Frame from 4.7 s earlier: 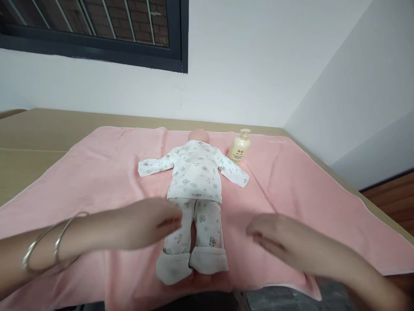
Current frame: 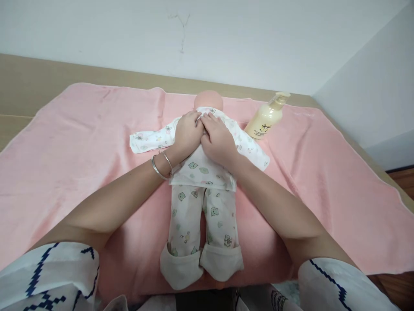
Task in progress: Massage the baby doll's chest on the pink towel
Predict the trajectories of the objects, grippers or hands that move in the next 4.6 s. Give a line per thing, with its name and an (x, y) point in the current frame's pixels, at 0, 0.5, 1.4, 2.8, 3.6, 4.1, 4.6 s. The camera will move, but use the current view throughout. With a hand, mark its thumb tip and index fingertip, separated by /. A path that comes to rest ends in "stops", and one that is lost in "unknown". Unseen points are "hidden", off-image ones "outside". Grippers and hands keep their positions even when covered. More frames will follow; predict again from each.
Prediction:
right hand: (204, 134)/(198, 116) (201, 138)/(200, 121) (211, 120)/(219, 112) (209, 119)/(215, 115) (209, 125)/(215, 116) (211, 121)/(212, 122) (202, 132)/(201, 128)

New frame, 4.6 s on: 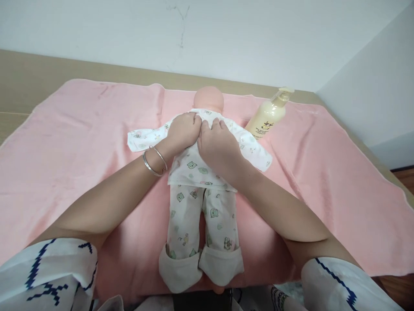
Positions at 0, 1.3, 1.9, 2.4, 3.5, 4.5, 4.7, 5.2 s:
left hand: (197, 116)/(200, 127) (201, 117)/(202, 120) (200, 122)/(204, 128) (199, 122)/(200, 129) (199, 118)/(201, 118) (199, 119)/(203, 118) (199, 118)/(200, 119) (200, 119)/(200, 124)
right hand: (202, 129)/(201, 126) (207, 124)/(210, 121) (209, 120)/(211, 118) (207, 122)/(211, 116) (206, 122)/(210, 111) (208, 121)/(209, 110) (207, 122)/(208, 120) (208, 120)/(207, 120)

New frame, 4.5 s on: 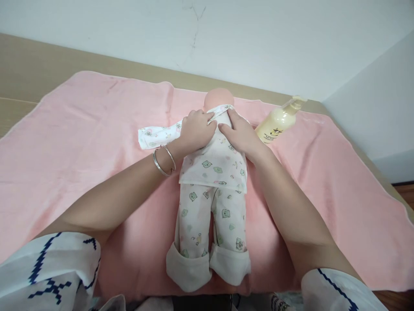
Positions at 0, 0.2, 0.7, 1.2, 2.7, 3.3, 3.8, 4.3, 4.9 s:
right hand: (220, 123)/(221, 112) (220, 124)/(219, 122) (220, 122)/(218, 122) (221, 125)/(219, 126) (220, 126)/(218, 131) (220, 123)/(220, 122) (223, 119)/(221, 119) (223, 119)/(221, 114) (224, 127)/(220, 138)

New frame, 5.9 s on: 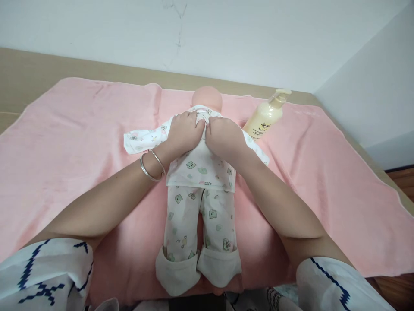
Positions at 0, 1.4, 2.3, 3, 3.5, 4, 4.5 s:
left hand: (199, 118)/(199, 123) (198, 119)/(200, 125) (200, 119)/(200, 119) (197, 119)/(200, 113) (197, 119)/(202, 116) stops
right hand: (209, 125)/(206, 132) (208, 121)/(208, 128) (208, 121)/(207, 128) (207, 122)/(201, 115) (203, 126)/(197, 116) (203, 126)/(194, 118) (202, 128)/(195, 121)

